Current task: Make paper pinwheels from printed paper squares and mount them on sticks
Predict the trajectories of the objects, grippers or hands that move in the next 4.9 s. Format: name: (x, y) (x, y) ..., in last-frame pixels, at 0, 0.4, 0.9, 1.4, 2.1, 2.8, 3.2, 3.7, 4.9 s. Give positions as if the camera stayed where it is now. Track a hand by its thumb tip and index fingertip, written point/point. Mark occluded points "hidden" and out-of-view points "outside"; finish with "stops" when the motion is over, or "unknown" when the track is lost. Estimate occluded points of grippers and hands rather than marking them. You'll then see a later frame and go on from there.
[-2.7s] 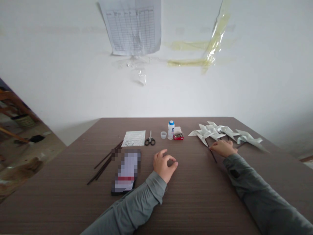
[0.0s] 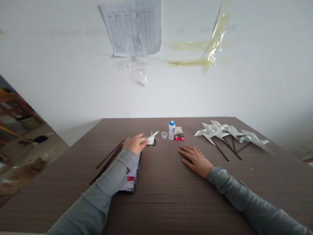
printed paper square: (150, 139) (165, 157) (169, 161) (171, 161) (173, 156) (171, 157) stops
left hand: (148, 142)/(150, 140) (166, 166)/(169, 160) (168, 171)/(171, 160) (167, 175)/(167, 159) (165, 161)/(166, 160) (161, 160)/(167, 161) (161, 161)/(166, 161) (160, 160)/(166, 160) (163, 160)/(167, 157)
right hand: (181, 160)/(175, 152) (184, 156)/(175, 148) (178, 165)/(169, 161) (182, 160)/(177, 161) (180, 155)/(184, 162) (180, 159)/(177, 160) (180, 158)/(175, 159) (180, 158)/(175, 159) (175, 159)/(177, 156)

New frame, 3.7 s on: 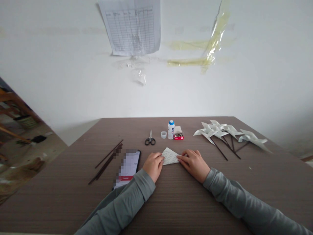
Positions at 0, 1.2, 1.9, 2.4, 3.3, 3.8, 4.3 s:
left hand: (160, 160)/(166, 160) (163, 161)/(167, 158) (163, 161)/(167, 156) (165, 162)/(167, 156) (156, 163)/(162, 158) (147, 164)/(156, 157) (160, 163)/(164, 157)
right hand: (180, 159)/(175, 159) (175, 160)/(177, 156) (191, 161)/(180, 150) (180, 159)/(176, 155) (176, 161)/(170, 155) (176, 161)/(171, 154) (178, 158)/(177, 151)

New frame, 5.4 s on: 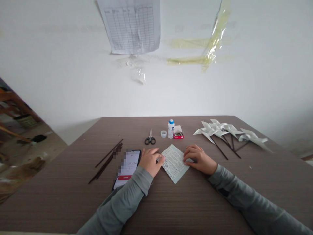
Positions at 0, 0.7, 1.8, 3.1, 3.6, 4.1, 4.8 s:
printed paper square: (174, 163) (173, 157) (172, 155) stops
left hand: (161, 157)/(163, 158) (163, 167)/(167, 158) (164, 163)/(165, 164) (160, 159)/(162, 161) (159, 157)/(163, 156) (162, 158)/(166, 159) (162, 158)/(165, 156)
right hand: (182, 162)/(183, 164) (183, 165)/(174, 159) (182, 157)/(181, 161) (181, 156)/(184, 162) (179, 154)/(178, 154) (181, 160)/(175, 158) (181, 159)/(176, 156)

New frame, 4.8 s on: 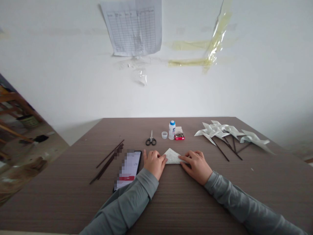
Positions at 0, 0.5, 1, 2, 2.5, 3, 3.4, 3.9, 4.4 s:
left hand: (163, 160)/(167, 158) (162, 159)/(166, 155) (164, 160)/(166, 155) (166, 161)/(169, 154) (166, 161)/(169, 154) (168, 162)/(169, 154) (160, 163)/(162, 158) (149, 164)/(155, 155) (168, 163)/(169, 159)
right hand: (182, 161)/(177, 158) (182, 161)/(176, 157) (181, 160)/(176, 159) (182, 161)/(182, 151) (192, 163)/(185, 156) (176, 161)/(172, 155) (176, 162)/(170, 154) (177, 161)/(170, 154) (175, 163)/(172, 155)

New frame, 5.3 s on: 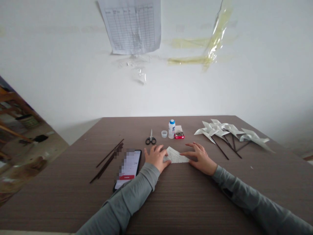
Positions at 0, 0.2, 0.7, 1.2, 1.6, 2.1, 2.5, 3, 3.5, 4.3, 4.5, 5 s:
printed paper square: (174, 156) (173, 156) (171, 156) (172, 156) (172, 155) (172, 154) (172, 154) (173, 162) (172, 156) (171, 156) (171, 155) (176, 162)
black-handled scissors: (151, 138) (151, 138) (151, 138) (151, 138) (151, 138) (151, 138) (151, 138) (151, 138) (151, 138) (152, 139) (152, 138) (171, 152)
left hand: (167, 163)/(168, 158) (169, 163)/(169, 159) (164, 164)/(165, 157) (152, 166)/(154, 159) (157, 162)/(160, 154) (161, 161)/(164, 155) (161, 160)/(164, 158) (162, 165)/(163, 159) (156, 154)/(158, 147) (147, 145)/(150, 147) (148, 144)/(150, 147) (167, 161)/(171, 163)
right hand: (188, 162)/(180, 156) (179, 161)/(175, 156) (178, 161)/(173, 151) (188, 160)/(182, 150) (187, 158)/(181, 151) (183, 158)/(180, 154) (184, 156)/(183, 161) (184, 160)/(179, 159) (184, 156)/(178, 153) (185, 156)/(179, 154) (185, 155)/(179, 153) (183, 158)/(176, 154)

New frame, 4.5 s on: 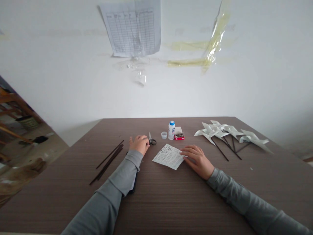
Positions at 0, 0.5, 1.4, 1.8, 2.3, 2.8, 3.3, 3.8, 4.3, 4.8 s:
printed paper square: (169, 157) (174, 163) (171, 162) (171, 162) (171, 160) (173, 160) (176, 148) (175, 146) (166, 144) (157, 136)
black-handled scissors: (151, 140) (169, 153) (183, 157) (187, 157) (190, 150) (184, 149) (190, 142) (192, 140) (196, 145) (182, 163)
left hand: (146, 145)/(149, 149) (165, 162)/(169, 164) (163, 165)/(166, 158) (159, 162)/(163, 155) (158, 162)/(163, 153) (159, 162)/(166, 154) (163, 158)/(163, 158) (168, 159)/(167, 156) (172, 155)/(165, 154) (165, 147)/(158, 147)
right hand: (183, 156)/(177, 155) (181, 159)/(174, 155) (187, 159)/(180, 154) (189, 159)/(184, 155) (192, 154)/(188, 153) (187, 155)/(181, 149) (190, 149)/(188, 142) (187, 146)/(188, 139) (189, 145)/(190, 140) (176, 165)/(177, 165)

